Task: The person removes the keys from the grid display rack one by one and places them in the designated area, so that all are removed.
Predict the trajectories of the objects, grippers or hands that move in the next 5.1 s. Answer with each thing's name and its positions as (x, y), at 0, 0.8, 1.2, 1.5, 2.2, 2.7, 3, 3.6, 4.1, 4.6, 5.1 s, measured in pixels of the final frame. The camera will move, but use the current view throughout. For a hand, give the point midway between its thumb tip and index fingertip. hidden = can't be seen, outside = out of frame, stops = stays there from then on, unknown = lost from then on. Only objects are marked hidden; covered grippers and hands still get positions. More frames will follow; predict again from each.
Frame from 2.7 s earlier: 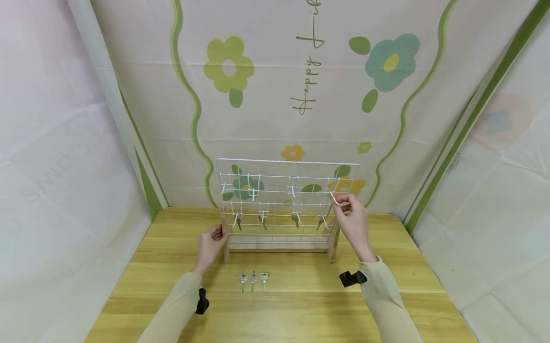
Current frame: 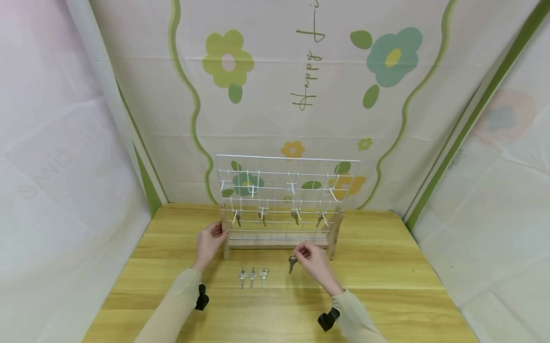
silver key: (292, 263) (280, 272) (277, 275) (276, 276) stops
right hand: (295, 255) (282, 266) (279, 269) (278, 268) (277, 269) (278, 269) (278, 268) (276, 257) (264, 244) (248, 238) (239, 224)

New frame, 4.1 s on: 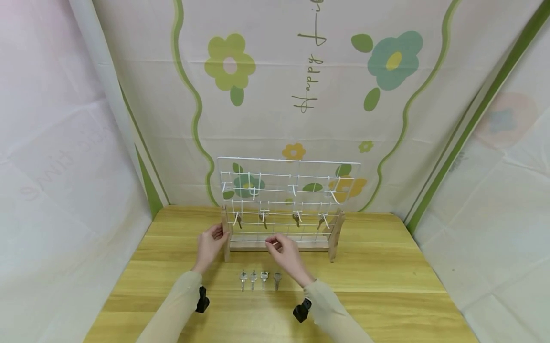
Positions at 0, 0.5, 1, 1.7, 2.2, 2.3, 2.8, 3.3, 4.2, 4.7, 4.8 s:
silver key: (239, 221) (239, 221) (239, 221) (240, 221) (239, 221) (238, 221) (238, 221) (237, 223) (234, 233) (241, 245) (244, 249)
right hand: (265, 245) (249, 240) (240, 225) (239, 221) (237, 219) (237, 219) (238, 217) (236, 219) (234, 230) (242, 242) (246, 246)

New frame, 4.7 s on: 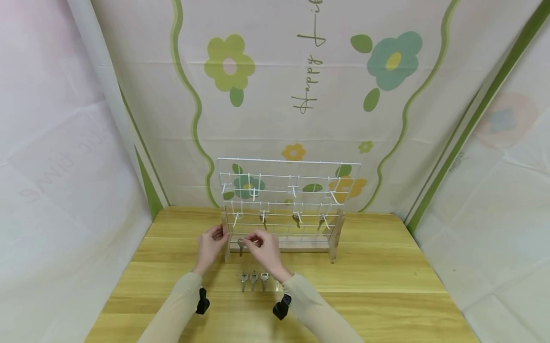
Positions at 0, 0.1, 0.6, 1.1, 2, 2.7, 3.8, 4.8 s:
silver key: (241, 246) (244, 250) (263, 266) (281, 275) (289, 279) stops
right hand: (242, 243) (246, 247) (265, 263) (284, 272) (291, 277) (294, 277) (283, 250) (266, 220)

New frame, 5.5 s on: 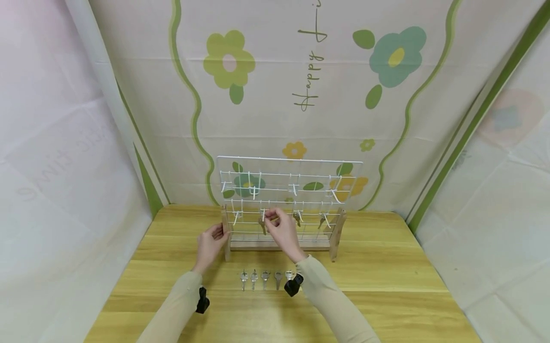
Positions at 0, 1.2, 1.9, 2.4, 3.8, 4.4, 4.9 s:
silver key: (262, 224) (267, 239) (292, 264) (301, 274) (299, 277) stops
right hand: (264, 220) (269, 234) (294, 259) (303, 269) (303, 275) (305, 275) (304, 257)

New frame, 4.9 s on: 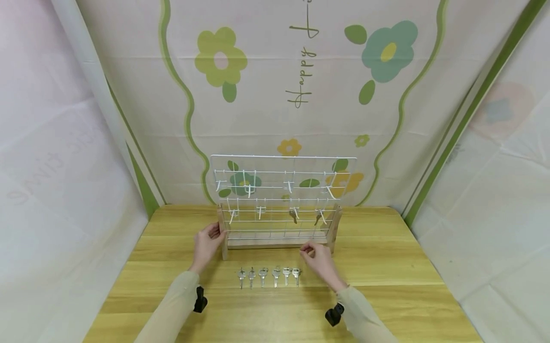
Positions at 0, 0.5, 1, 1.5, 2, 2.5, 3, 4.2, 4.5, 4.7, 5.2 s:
silver key: (293, 216) (293, 216) (293, 216) (291, 216) (291, 220) (292, 225) (292, 231) (307, 269) (307, 272) stops
right hand: (301, 254) (300, 224) (297, 217) (294, 217) (295, 216) (296, 220) (296, 227) (310, 265) (311, 268) stops

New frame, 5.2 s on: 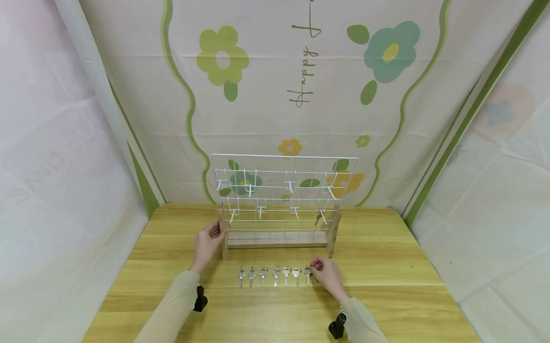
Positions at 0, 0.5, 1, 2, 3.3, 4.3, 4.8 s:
silver key: (318, 218) (318, 218) (318, 218) (318, 218) (319, 220) (321, 229) (321, 239)
right hand: (310, 271) (310, 273) (311, 272) (325, 228) (326, 222) (328, 228) (328, 238)

